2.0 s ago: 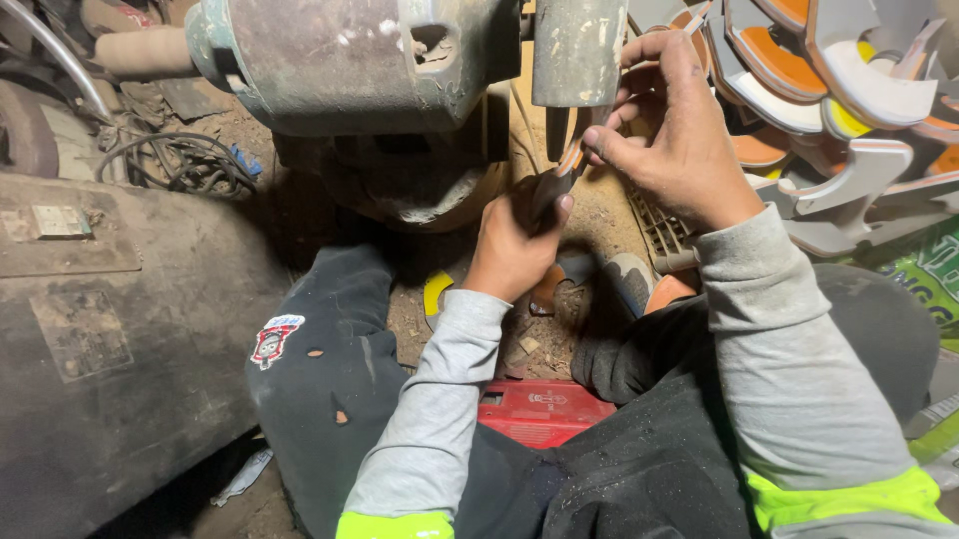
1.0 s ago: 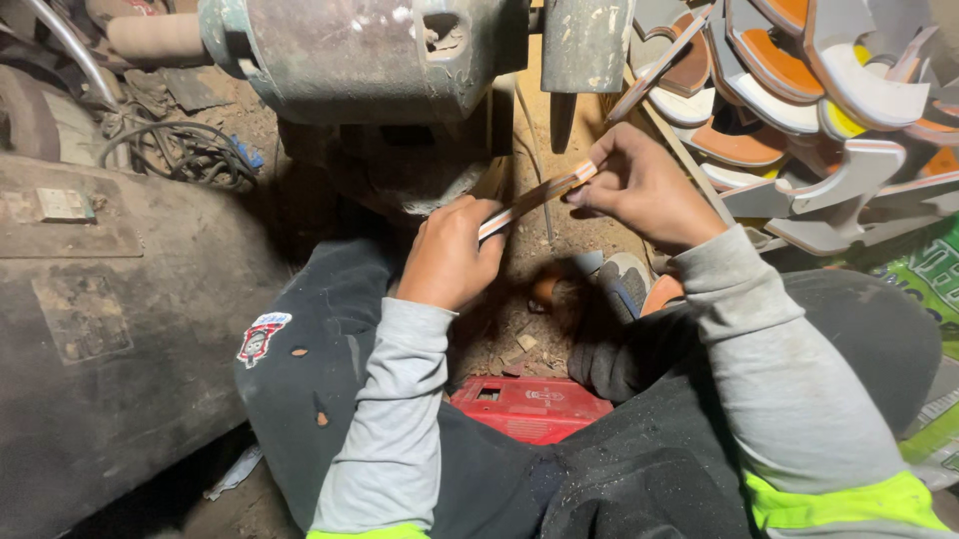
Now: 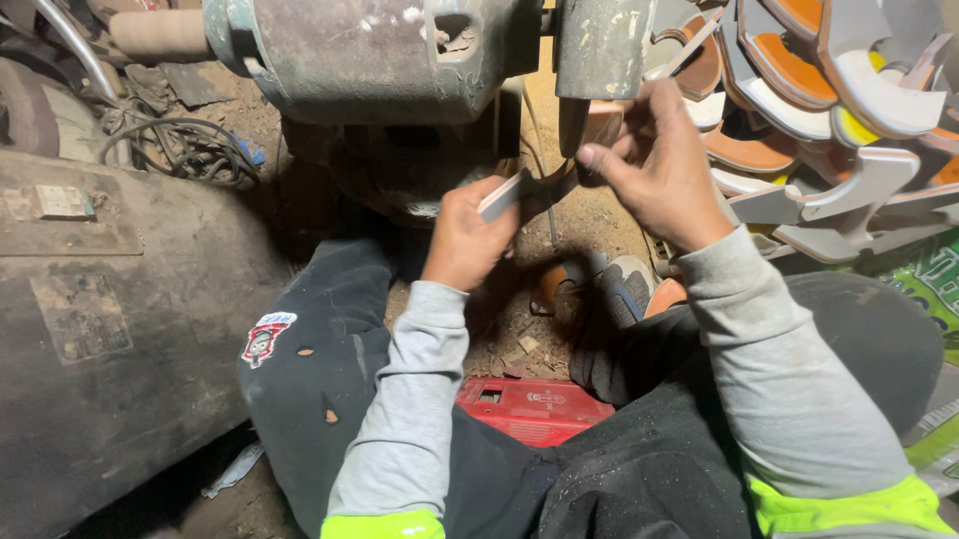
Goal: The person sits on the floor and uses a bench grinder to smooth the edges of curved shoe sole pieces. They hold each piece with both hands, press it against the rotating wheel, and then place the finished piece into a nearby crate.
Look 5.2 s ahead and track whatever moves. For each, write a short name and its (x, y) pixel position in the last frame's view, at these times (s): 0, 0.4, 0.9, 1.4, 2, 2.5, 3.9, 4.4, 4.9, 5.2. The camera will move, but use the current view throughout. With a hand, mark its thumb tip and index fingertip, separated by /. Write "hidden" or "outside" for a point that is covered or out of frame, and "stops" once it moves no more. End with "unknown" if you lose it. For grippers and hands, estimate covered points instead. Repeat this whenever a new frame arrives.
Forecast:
brown and gray curved sole piece: (551, 183) (566, 202) (566, 173) (547, 198) (565, 180) (579, 165) (555, 178) (544, 197) (558, 187) (579, 172)
left hand: (518, 208)/(521, 209) (519, 210)/(525, 204) (513, 185)/(518, 170) (501, 200)/(503, 186) (512, 187)/(523, 174) (532, 181)/(552, 174) (510, 186)/(524, 175) (499, 198)/(510, 187) (516, 195)/(517, 174) (529, 190)/(560, 184)
right hand: (584, 156)/(618, 117) (623, 169)/(638, 152) (618, 124)/(626, 124) (590, 168)/(605, 172) (623, 145)/(629, 143) (623, 110)/(636, 109) (604, 141)/(617, 153) (585, 171)/(603, 183) (610, 169)/(617, 163) (629, 109)/(640, 115)

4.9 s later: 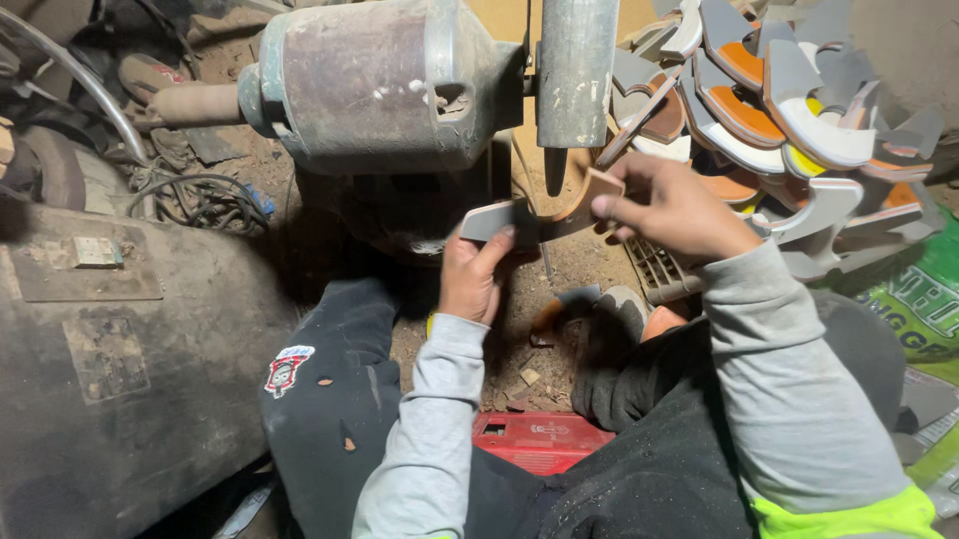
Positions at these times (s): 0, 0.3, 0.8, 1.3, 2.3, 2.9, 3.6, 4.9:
brown and gray curved sole piece: (548, 223) (567, 209) (564, 210) (541, 232) (559, 207) (528, 236) (562, 204) (566, 204)
left hand: (510, 231)/(511, 213) (522, 227)/(551, 221) (518, 224)/(546, 222) (496, 237)/(508, 227) (526, 225)/(542, 217) (490, 244)/(496, 235) (537, 220)/(552, 208) (534, 221)/(549, 210)
right hand: (594, 205)/(601, 200) (606, 152)/(618, 158) (605, 149)/(620, 154) (575, 197)/(592, 203) (601, 153)/(615, 157) (575, 241)/(584, 232) (605, 148)/(618, 141) (610, 160)/(623, 141)

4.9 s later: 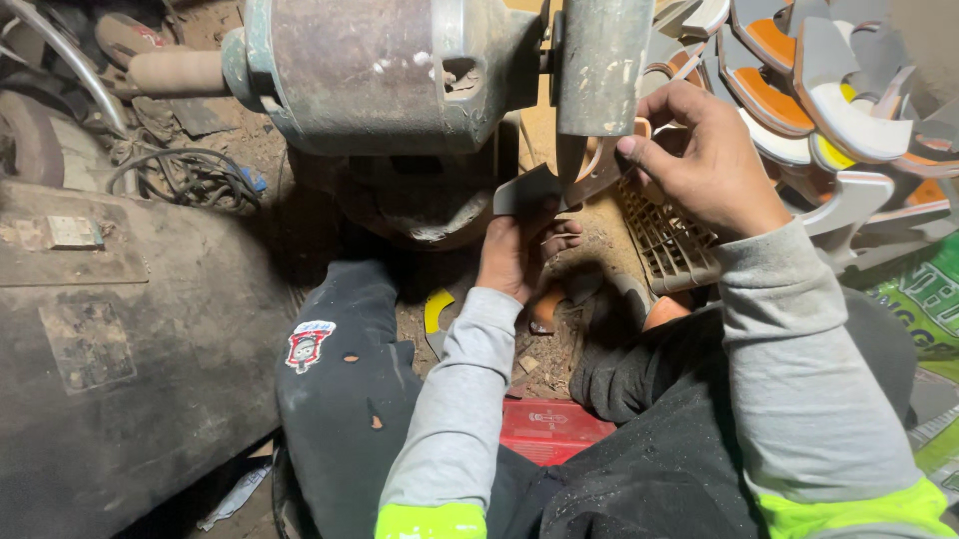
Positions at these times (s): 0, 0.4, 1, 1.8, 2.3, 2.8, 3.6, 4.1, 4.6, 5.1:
brown and gray curved sole piece: (574, 190) (549, 198) (535, 212) (576, 191) (567, 196) (534, 221) (523, 246) (741, 162) (872, 95) (904, 43)
orange and gray curved sole piece: (551, 298) (551, 298) (551, 298) (551, 298) (551, 298) (551, 298) (551, 298) (551, 298) (551, 298) (578, 300)
left hand: (540, 207)/(555, 195) (516, 211)/(529, 204) (517, 240)/(518, 206) (540, 212)/(564, 205) (528, 209)/(549, 206) (498, 214)/(503, 211) (492, 212)/(498, 211) (563, 314)/(559, 302) (534, 318)/(525, 308) (560, 320)/(544, 298)
right hand: (625, 146)/(638, 126) (600, 161)/(609, 140) (593, 216)/(590, 192) (632, 128)/(632, 133) (613, 140)/(620, 143) (585, 216)/(598, 212) (584, 293)/(580, 269) (845, 132)/(838, 126) (896, 167)/(906, 140) (790, 148)/(801, 130)

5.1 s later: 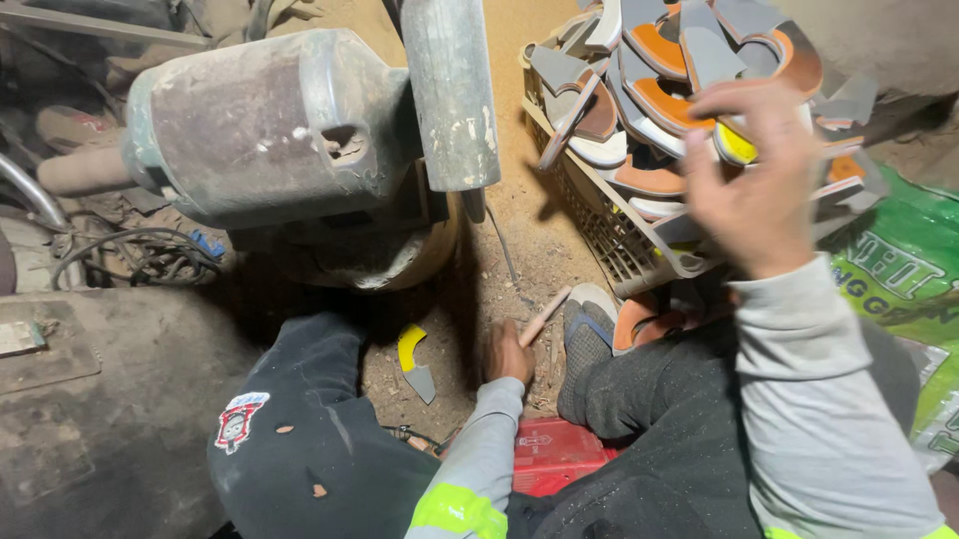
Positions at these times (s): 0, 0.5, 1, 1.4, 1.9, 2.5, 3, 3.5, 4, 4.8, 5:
orange and gray curved sole piece: (541, 317) (535, 255) (585, 232) (563, 228) (561, 232) (559, 238) (560, 237) (559, 241) (552, 232) (535, 217) (531, 210)
left hand: (535, 337)/(516, 317) (548, 258)/(541, 259) (583, 285)/(584, 270) (607, 258)/(619, 255) (597, 254)/(610, 253) (603, 260)/(611, 267) (603, 263)/(610, 267) (603, 265)/(607, 271) (575, 272)/(563, 257) (629, 253)/(624, 239) (628, 253)/(627, 241)
right hand: (699, 148)/(704, 131) (542, 253)/(538, 236) (563, 187)/(566, 197) (523, 174)/(523, 176) (521, 162)/(530, 163) (514, 166)/(515, 163) (515, 169)/(517, 166) (513, 170)/(512, 171) (550, 196)/(539, 196) (534, 235)/(536, 187) (531, 228)/(533, 182)

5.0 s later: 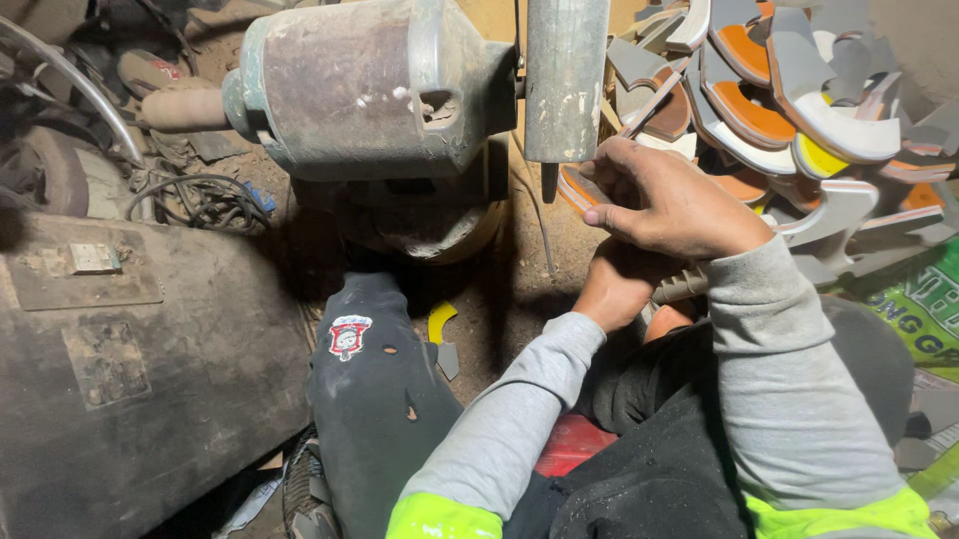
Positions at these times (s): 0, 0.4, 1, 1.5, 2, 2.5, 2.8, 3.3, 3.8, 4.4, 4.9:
orange and gray curved sole piece: (590, 201) (585, 197) (591, 219) (582, 221) (579, 215) (576, 208) (576, 221) (600, 225) (622, 222) (599, 206) (583, 183)
left hand: (675, 258)/(675, 246) (666, 264)/(671, 251) (629, 270)/(642, 251) (591, 244)/(602, 249) (581, 228)/(595, 236) (572, 215)/(589, 233) (576, 241)/(591, 247) (648, 273)/(647, 259) (642, 275)/(621, 273) (653, 269)/(667, 242) (659, 242)/(670, 229)
right hand: (588, 218)/(594, 173) (577, 212)/(583, 171) (584, 179)/(592, 154) (578, 161)/(582, 136) (576, 151)/(576, 138) (571, 141)/(574, 131) (572, 162)/(578, 140) (589, 201)/(577, 158) (631, 218)/(611, 175) (594, 216)/(601, 167) (604, 209)/(607, 179)

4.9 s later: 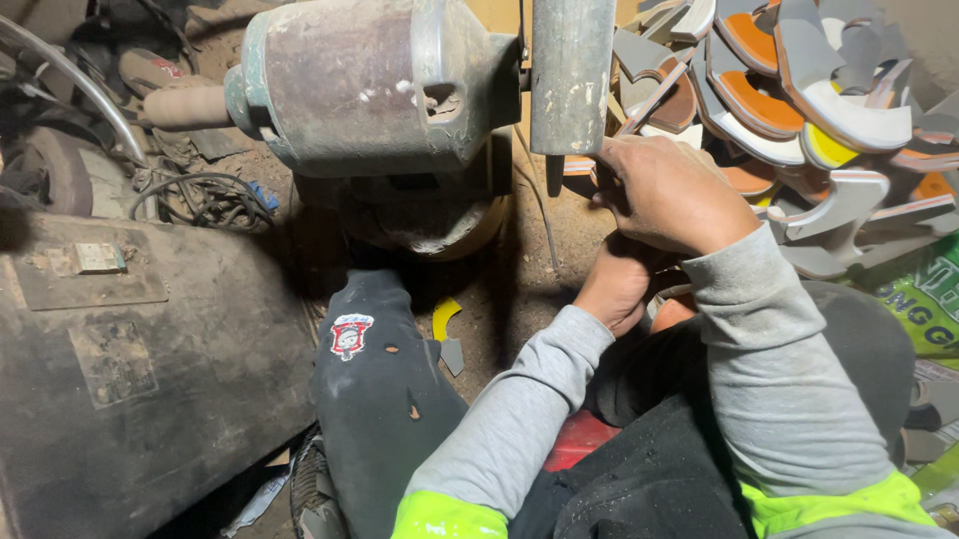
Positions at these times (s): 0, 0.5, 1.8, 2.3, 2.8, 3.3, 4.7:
orange and gray curved sole piece: (587, 177) (594, 202) (587, 212) (607, 218) (584, 201) (586, 195) (607, 218)
left hand: (665, 236)/(676, 222) (633, 250)/(641, 224) (585, 222)/(588, 204) (623, 253)/(612, 230) (593, 225)/(607, 217) (587, 209)/(605, 205) (644, 269)/(652, 244)
right hand: (609, 203)/(612, 173) (584, 183)/(593, 146) (575, 143)/(581, 127) (608, 181)/(608, 175) (580, 143)/(597, 129) (582, 130)/(596, 107) (601, 199)/(608, 167)

